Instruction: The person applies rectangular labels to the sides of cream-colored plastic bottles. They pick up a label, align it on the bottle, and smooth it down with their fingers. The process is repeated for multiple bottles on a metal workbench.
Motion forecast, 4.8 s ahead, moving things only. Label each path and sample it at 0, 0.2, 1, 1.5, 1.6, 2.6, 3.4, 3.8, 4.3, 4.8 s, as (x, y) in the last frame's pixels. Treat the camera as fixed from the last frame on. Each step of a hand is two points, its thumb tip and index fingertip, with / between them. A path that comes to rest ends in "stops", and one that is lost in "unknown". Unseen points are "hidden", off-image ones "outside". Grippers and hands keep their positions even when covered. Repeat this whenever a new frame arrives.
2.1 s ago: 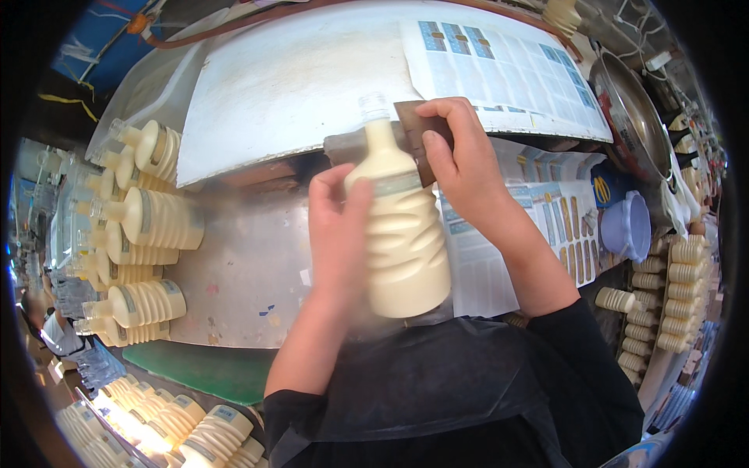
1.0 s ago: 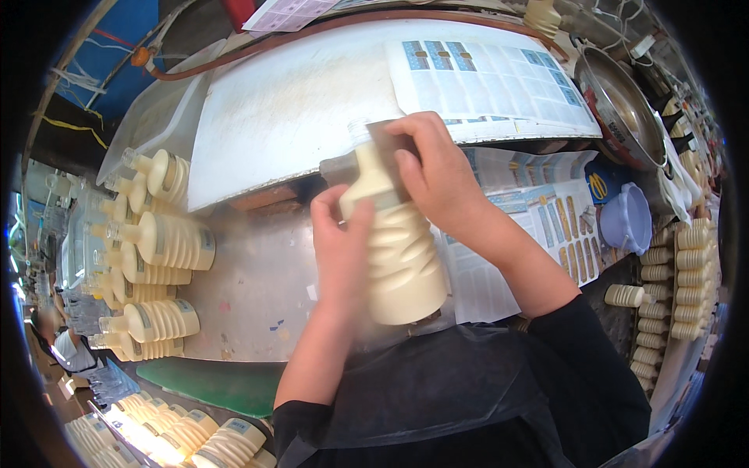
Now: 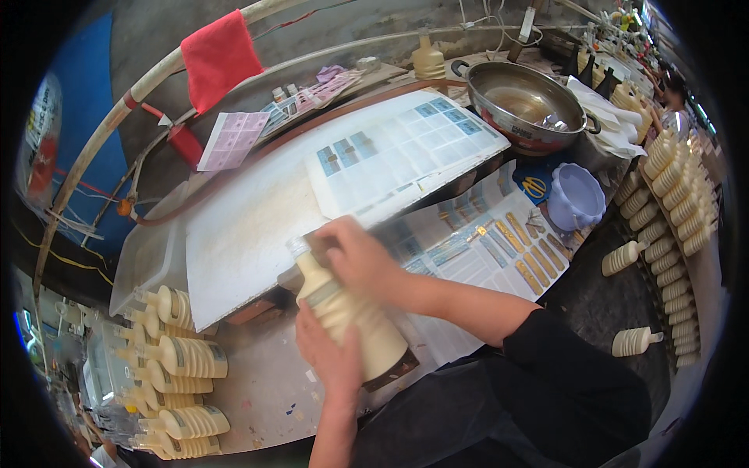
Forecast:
flat brown scraper: (320, 249) (305, 250) (494, 192) (499, 187) (505, 175) (497, 184) (475, 283) (462, 317) (445, 355) (435, 361)
blue barcode label: (469, 126) (469, 126) (469, 126) (469, 126) (469, 126) (468, 141) (406, 276) (370, 358) stops
left hand: (352, 329)/(300, 302) (350, 328)/(297, 305) (348, 342)/(304, 319) (346, 336)/(306, 313) (346, 337)/(305, 314) (343, 341)/(303, 318) (388, 368)/(324, 339) (359, 356)/(324, 333) (355, 353)/(323, 335) (363, 354)/(326, 336)
right hand: (333, 255)/(321, 236) (323, 255)/(313, 230) (483, 157)/(476, 155) (484, 149)/(476, 144) (495, 131)/(492, 131) (482, 154)/(473, 149) (430, 256)/(425, 255) (407, 349)/(392, 349) (402, 325)/(396, 308) (384, 345)/(391, 309)

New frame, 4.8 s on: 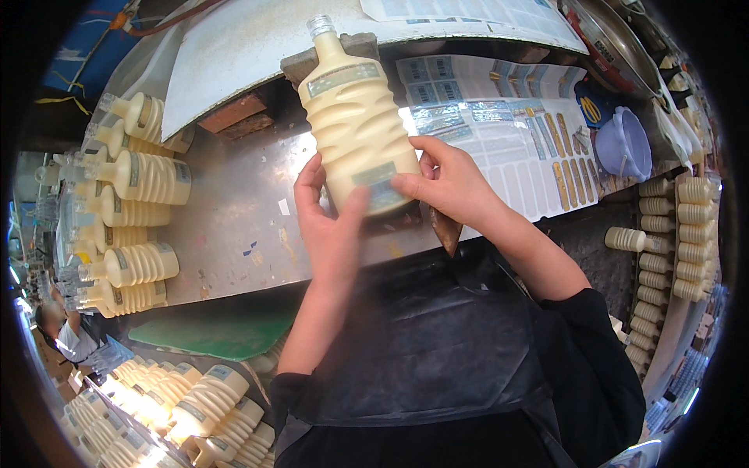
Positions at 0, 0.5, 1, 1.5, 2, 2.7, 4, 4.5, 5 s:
flat brown scraper: (445, 228) (448, 227) (444, 229) (440, 228) (440, 228) (400, 155) (391, 171) (409, 165) (379, 181)
left hand: (362, 188)/(320, 156) (360, 187)/(319, 157) (365, 187)/(320, 155) (369, 190)/(318, 156) (373, 188)/(320, 156) (372, 187)/(318, 154) (364, 177)/(320, 156) (343, 169)/(316, 153) (333, 175)/(318, 154)
right hand: (393, 184)/(407, 149) (397, 181)/(405, 148) (392, 187)/(406, 148) (393, 181)/(403, 145) (395, 180)/(404, 145) (410, 161)/(401, 138) (401, 179)/(400, 148) (417, 164)/(412, 145) (401, 216)/(389, 208)

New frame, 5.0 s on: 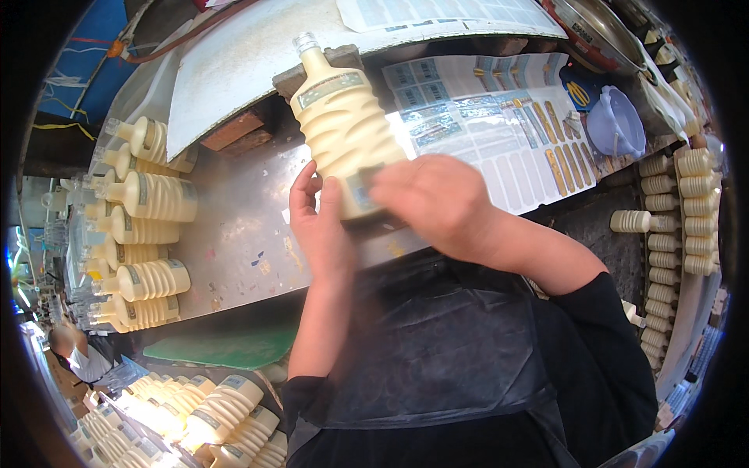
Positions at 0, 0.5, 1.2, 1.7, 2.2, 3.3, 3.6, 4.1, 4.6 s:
flat brown scraper: (372, 180) (362, 186) (371, 181) (393, 157) (390, 175) (418, 197) (435, 235) (401, 156) (395, 156)
blue barcode label: (363, 191) hidden hidden (373, 191) (371, 195) (383, 180) (380, 183) (374, 190) (376, 197)
left hand: (332, 180)/(317, 162) (314, 187)/(314, 169) (363, 191)/(304, 169) (374, 197)/(310, 168) (379, 213)/(339, 170) (368, 204)/(325, 173) (362, 202)/(320, 171) (307, 140)/(268, 123) (285, 98)/(298, 99)
right hand: (396, 212)/(383, 205) (382, 218)/(367, 206) (378, 189)/(376, 168) (412, 163)/(407, 149) (411, 201)/(402, 188) (414, 162)/(397, 151) (398, 179)/(385, 153) (354, 111)/(367, 73) (348, 110)/(364, 83)

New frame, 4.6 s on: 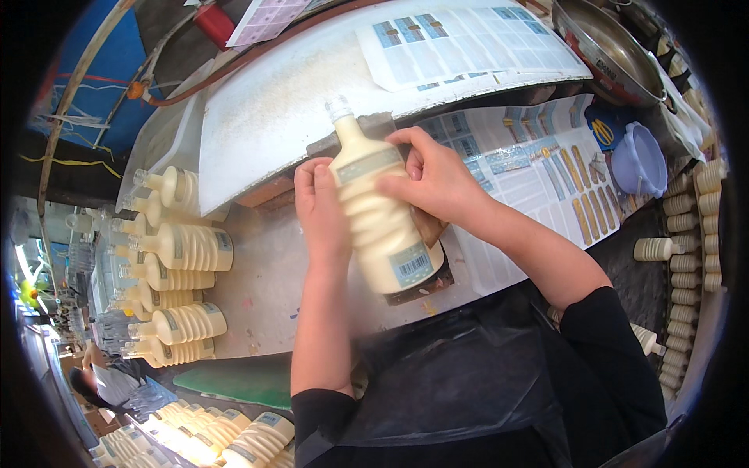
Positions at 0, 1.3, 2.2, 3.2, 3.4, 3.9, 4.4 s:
flat brown scraper: (428, 225) (466, 167) (565, 235) (564, 260) (560, 281) (560, 273) (579, 290)
gold strip label: (582, 220) (582, 220) (582, 220) (582, 220) (582, 220) (547, 230) (556, 260)
left hand: (318, 166)/(329, 164) (402, 277)/(359, 248) (390, 272)/(344, 233) (381, 254)/(337, 217) (385, 258)/(338, 222) (414, 272)/(343, 225) (405, 272)/(346, 229)
right hand: (381, 182)/(394, 146) (462, 138)/(449, 138) (548, 194)/(541, 201) (574, 224)/(575, 213) (575, 245)/(576, 235) (562, 235)/(552, 218) (573, 250)/(572, 265)

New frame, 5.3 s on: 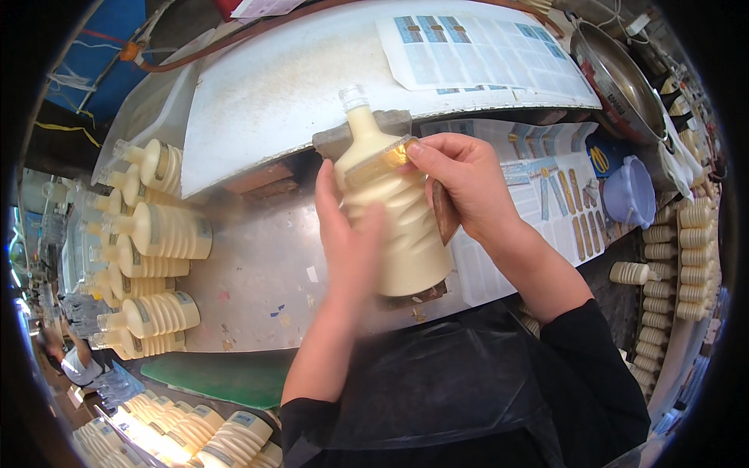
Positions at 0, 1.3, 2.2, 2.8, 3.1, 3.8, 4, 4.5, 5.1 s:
cream ribbed bottle: (390, 208) (385, 208) (331, 210) (328, 210) (323, 211) (317, 209) (353, 218) (381, 208) (390, 214)
flat brown scraper: (444, 211) (535, 295) (538, 298) (534, 296) (534, 297) (533, 296) (535, 298) (536, 298) (475, 230)
blue barcode label: hidden hidden (341, 272) (332, 278) (322, 281) (315, 283) hidden hidden hidden
gold strip label: (378, 164) (517, 251) (519, 253) (518, 252) (517, 252) (516, 250) (517, 252) (519, 252) (381, 191)
left hand: (372, 204)/(329, 166) (415, 281)/(365, 224) (284, 303)/(294, 228) (272, 299)/(292, 230) (268, 293)/(294, 229) (268, 297)/(290, 232) (363, 292)/(311, 227) (419, 275)/(386, 236) (331, 231)/(320, 185)
right hand: (411, 146)/(403, 154) (537, 256)/(536, 259) (538, 261)/(537, 266) (535, 260)/(535, 265) (535, 260)/(535, 264) (535, 257)/(534, 264) (537, 259)/(536, 266) (537, 260)/(536, 265) (407, 166)/(408, 176)

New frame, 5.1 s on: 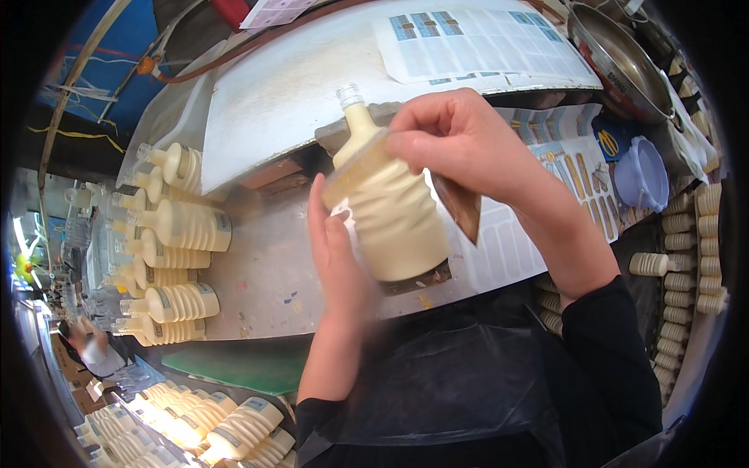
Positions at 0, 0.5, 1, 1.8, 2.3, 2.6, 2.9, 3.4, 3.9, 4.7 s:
flat brown scraper: (460, 207) (447, 202) (440, 209) (434, 206) (437, 206) (443, 203) (440, 205) (444, 200) (425, 126) (428, 120)
gold strip label: (357, 170) (379, 157) (377, 165) (373, 164) (373, 163) (373, 164) stops
left hand: (328, 214)/(322, 176) (347, 155)/(344, 153) (337, 160)/(344, 155) (355, 164)/(338, 153) (358, 164)/(342, 153) (362, 165)/(340, 154) (364, 162)/(341, 152) (363, 161)/(340, 151) (349, 162)/(339, 153) (334, 173)/(347, 157)
right hand: (389, 150)/(393, 160) (407, 151)/(411, 156) (402, 156)/(410, 161) (387, 157)/(398, 144) (386, 158)/(399, 145) (393, 148)/(394, 140) (396, 151)/(394, 145) (398, 146)/(389, 143) (426, 112)/(415, 104) (433, 129)/(425, 104)

